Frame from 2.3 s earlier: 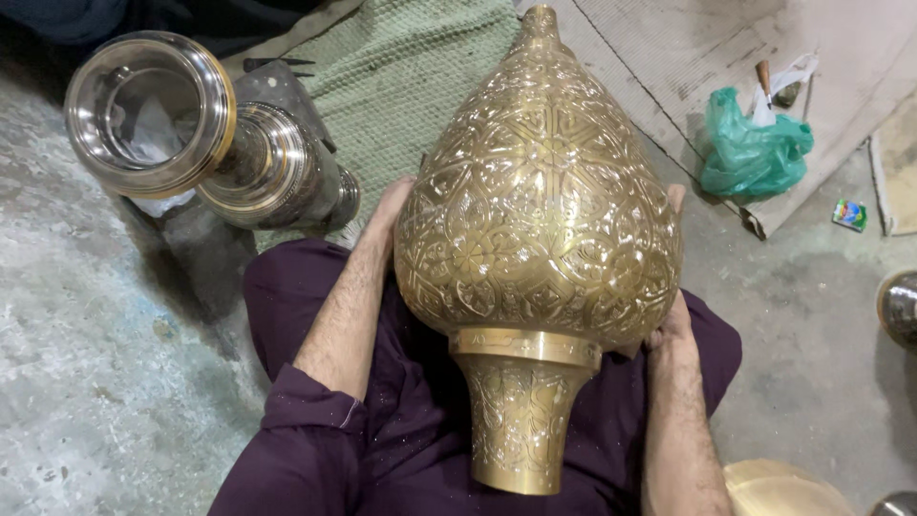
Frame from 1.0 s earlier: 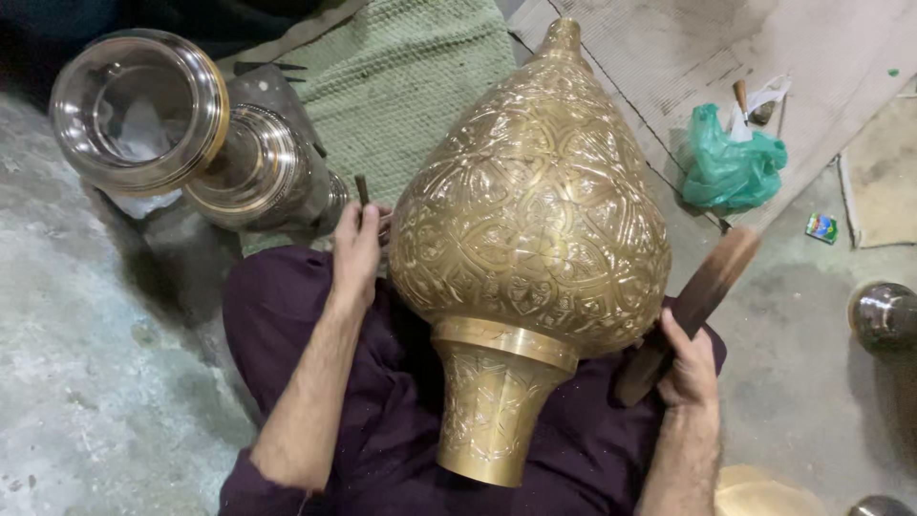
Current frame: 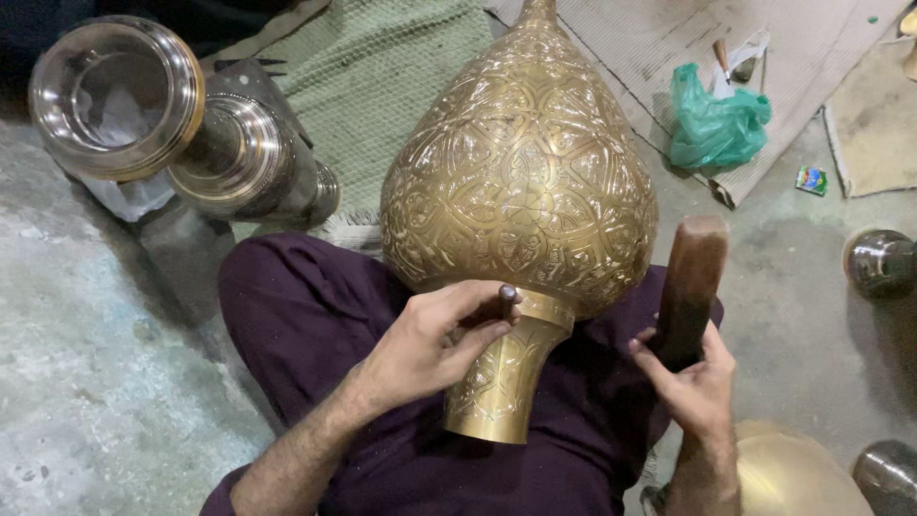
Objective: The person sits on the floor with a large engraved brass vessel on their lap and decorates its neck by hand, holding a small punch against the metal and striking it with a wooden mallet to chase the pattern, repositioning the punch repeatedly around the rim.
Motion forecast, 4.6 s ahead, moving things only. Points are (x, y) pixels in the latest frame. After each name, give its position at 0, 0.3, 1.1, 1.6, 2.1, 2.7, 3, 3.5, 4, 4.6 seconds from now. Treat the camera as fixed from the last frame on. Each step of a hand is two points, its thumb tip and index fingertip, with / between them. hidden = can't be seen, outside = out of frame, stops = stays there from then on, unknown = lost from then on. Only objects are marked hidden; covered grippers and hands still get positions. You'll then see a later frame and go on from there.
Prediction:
small dark metal punch: (507, 301) (515, 302) (526, 299) (539, 307) (540, 326) (550, 343) (570, 363) (566, 376) (537, 359) (502, 306)
flat wooden mallet stick: (688, 304) (643, 294) (644, 258) (630, 281) (655, 324) (652, 352) (675, 394) (725, 426) (650, 379) (692, 311)
left hand: (504, 330)/(510, 291) (508, 334)/(513, 285) (509, 332)/(524, 290) (517, 336)/(544, 295) (523, 343)/(561, 307) (507, 355)/(569, 332) (517, 365)/(573, 352) (505, 370)/(561, 366) (494, 365)/(556, 350) (499, 336)/(512, 298)
right hand: (634, 343)/(658, 317) (630, 331)/(657, 298) (663, 311)/(674, 260) (659, 324)/(672, 286) (669, 351)/(683, 310) (660, 357)/(683, 338) (653, 362)/(675, 349) (641, 377)/(675, 365) (651, 360)/(678, 351) (671, 336)/(696, 302)

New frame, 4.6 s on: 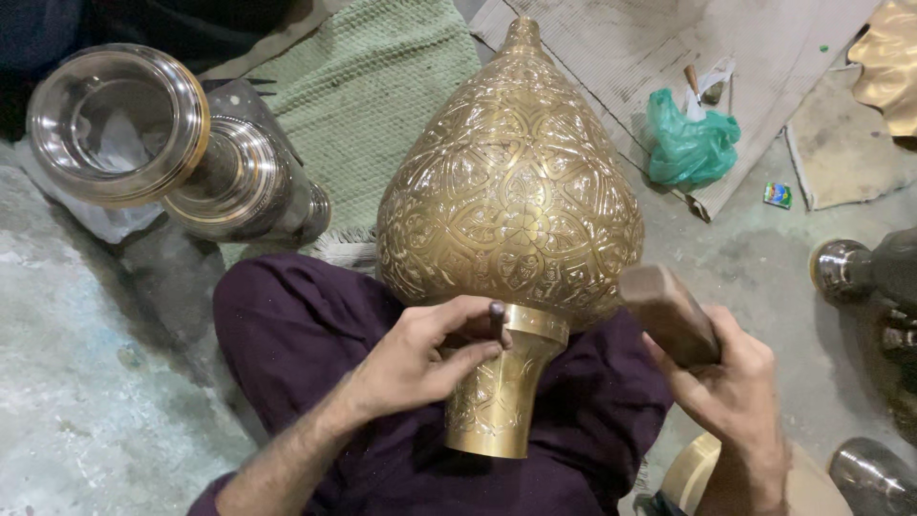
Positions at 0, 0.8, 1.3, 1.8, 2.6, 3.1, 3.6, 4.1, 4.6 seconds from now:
small dark metal punch: (497, 321) (509, 320) (501, 311) (490, 313) hidden hidden hidden hidden (476, 315)
flat wooden mallet stick: (676, 321) (614, 273) (587, 234) (559, 239) (547, 283) (564, 296) (601, 302) (579, 287) (609, 247)
left hand: (495, 350)/(507, 313) (501, 349)/(505, 311) (503, 343)/(499, 302) (498, 345)/(489, 315) (490, 358)/(479, 340) (491, 374)/(481, 347) (490, 373)/(487, 343) (502, 359)/(499, 337) (490, 337)/(484, 303)
right hand: (657, 346)/(680, 312) (651, 305)/(650, 254) (626, 276)/(633, 232) (640, 269)/(628, 231) (615, 278)/(602, 242) (636, 295)/(603, 254) (640, 299)/(620, 262) (661, 297)/(634, 250) (645, 287)/(655, 242)

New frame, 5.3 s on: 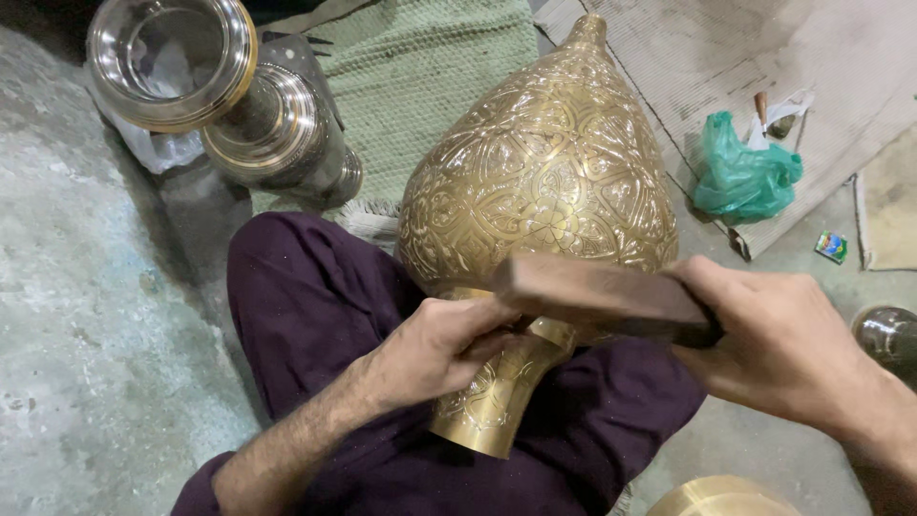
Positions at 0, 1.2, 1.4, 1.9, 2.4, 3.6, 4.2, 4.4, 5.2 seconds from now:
small dark metal punch: (519, 324) hidden hidden hidden hidden hidden (503, 320) (497, 319) (511, 322)
flat wooden mallet stick: (623, 301) (547, 348) (560, 361) (572, 324) (589, 290) (566, 289) (571, 272) (571, 274) (602, 289)
left hand: (511, 342)/(527, 304) (482, 369)/(475, 340) (477, 381)/(470, 351) (479, 362)/(481, 332) (492, 343)/(500, 319) (487, 346)/(492, 322) (498, 349)/(508, 315) (499, 349)/(505, 320) (508, 354)/(515, 320)
right hand: (661, 344)/(680, 292) (585, 338)/(567, 301) (585, 357)/(565, 317) (611, 327)/(588, 289) (637, 304)/(607, 260) (616, 316)/(600, 271) (616, 321)/(610, 270) (623, 322)/(617, 269) (641, 324)/(641, 276)

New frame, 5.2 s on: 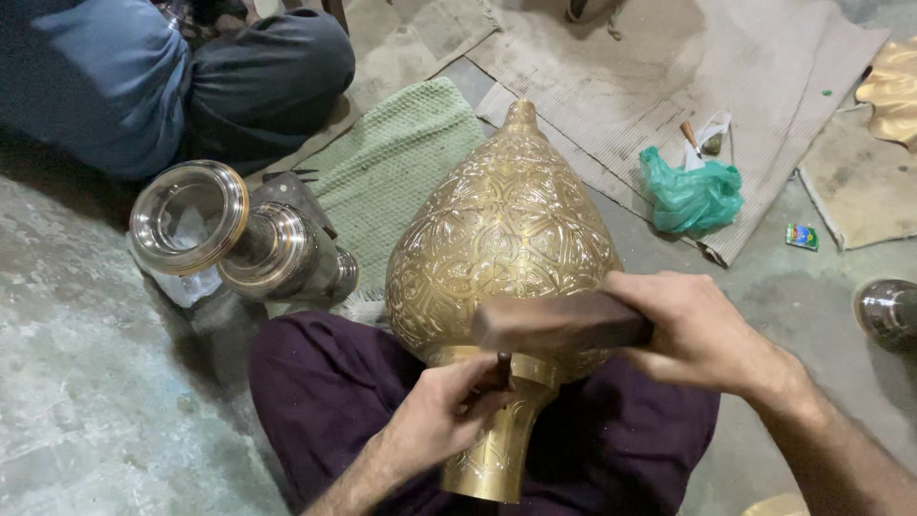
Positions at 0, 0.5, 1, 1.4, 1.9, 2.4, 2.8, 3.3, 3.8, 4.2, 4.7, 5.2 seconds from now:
large engraved brass vessel: (503, 284) (503, 284) (503, 284) (509, 287) (511, 289) (521, 289) (528, 287) (522, 289) (507, 282) stops
small dark metal punch: (503, 370) (465, 354) hidden hidden hidden hidden hidden hidden (455, 337) (476, 341) (464, 344) (464, 340)
flat wooden mallet stick: (576, 322) (676, 309) (680, 374) (652, 354) (641, 344) (645, 346) (660, 355) (671, 343) (660, 346) (657, 350) (651, 350) (686, 378)
left hand: (507, 401)/(506, 367) (462, 383)/(468, 355) (470, 416)/(465, 396) (534, 465)/(542, 457) (542, 456)/(544, 448) (554, 456)/(557, 453) (576, 467)/(583, 458) (553, 443)/(559, 427) (465, 359)/(467, 334) (488, 366)/(487, 336) (475, 364)/(475, 334) (474, 367)/(479, 338)
right hand: (620, 347)/(606, 303) (639, 357)/(644, 326) (646, 360)/(650, 355) (626, 337)/(619, 329) (618, 331)/(607, 320) (625, 337)/(614, 330) (634, 336)/(628, 336) (643, 320)/(631, 318) (637, 324)/(635, 314) (635, 331)/(631, 325) (627, 328)/(624, 321) (618, 380)/(632, 352)

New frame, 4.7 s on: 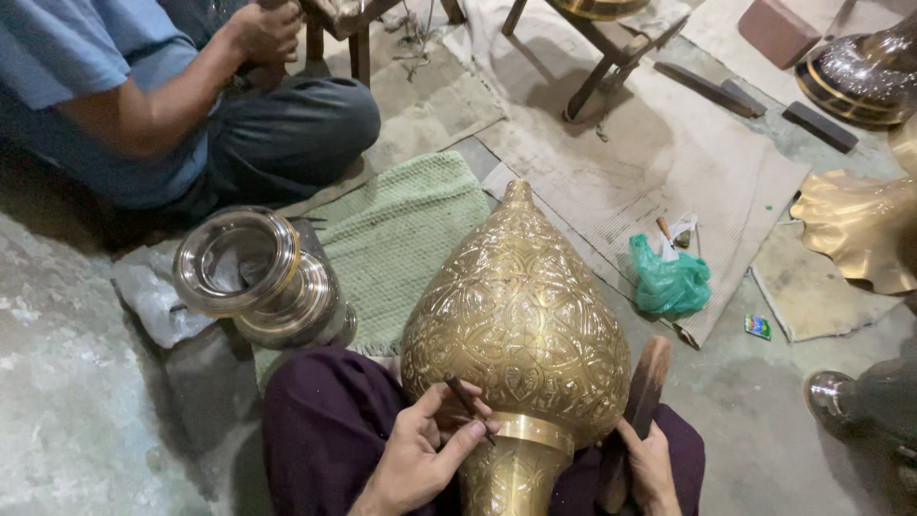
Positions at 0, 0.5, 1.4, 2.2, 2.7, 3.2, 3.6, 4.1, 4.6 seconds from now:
small dark metal punch: (468, 406) (470, 402) (331, 400) (359, 374) (326, 393) (435, 383) (466, 391) (519, 410) (524, 425)
flat wooden mallet stick: (633, 423) (667, 453) (666, 413) hidden hidden hidden (712, 429) (667, 428) (612, 400)
left hand: (479, 427)/(480, 397) (480, 431)/(485, 401) (348, 408)/(331, 393) (386, 382)/(368, 366) (348, 399)/(327, 387) (449, 406)/(441, 383) (479, 420)/(478, 395) (522, 444)/(521, 396) (519, 453)/(526, 408)
right hand: (611, 400)/(607, 393) (604, 452)/(616, 423) (616, 419)/(627, 417) unknown

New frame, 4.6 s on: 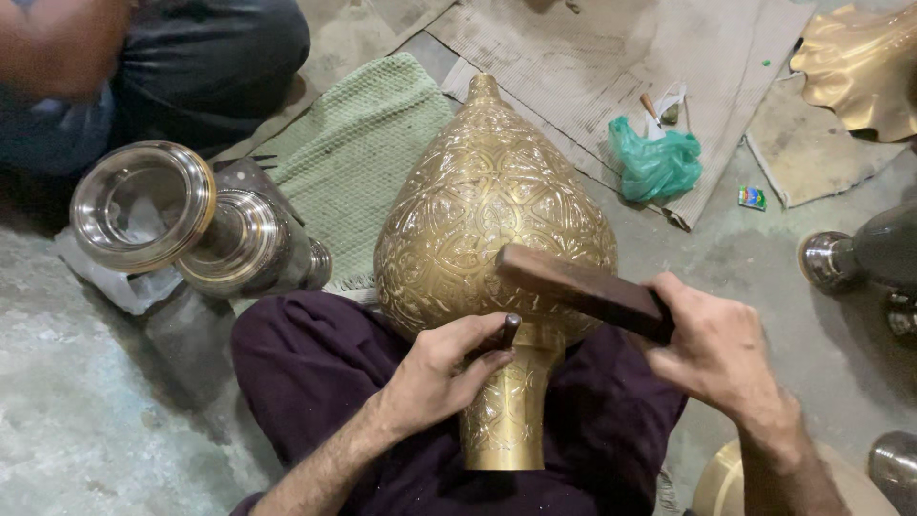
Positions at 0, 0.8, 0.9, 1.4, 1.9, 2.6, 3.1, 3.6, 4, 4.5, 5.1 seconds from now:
small dark metal punch: (509, 333) (517, 337) (527, 334) (540, 361) (575, 398) (556, 401) (554, 364) (534, 361) (527, 365) (526, 354) (508, 346)
flat wooden mallet stick: (599, 295) (586, 306) (591, 300) (620, 360) (685, 438) (624, 438) (662, 388) (633, 350) (631, 353) (646, 346) (608, 312)
left hand: (507, 360)/(509, 316) (512, 361)/(522, 325) (512, 361)/(527, 324) (516, 377)/(559, 351) (525, 387)/(568, 390) (524, 391)/(569, 404) (515, 380)/(554, 360) (509, 378)/(548, 350) (499, 378)/(539, 353) (504, 378)/(533, 345) (490, 374)/(510, 333)
right hand: (637, 336)/(648, 300) (631, 331)/(629, 294) (628, 337)/(636, 302) (629, 381)/(642, 350) (624, 420)/(648, 412) (614, 431)/(638, 419) (640, 403)/(662, 384) (648, 382)/(667, 346) (660, 383)/(673, 340) (672, 374)/(670, 328) (659, 349)/(640, 299)

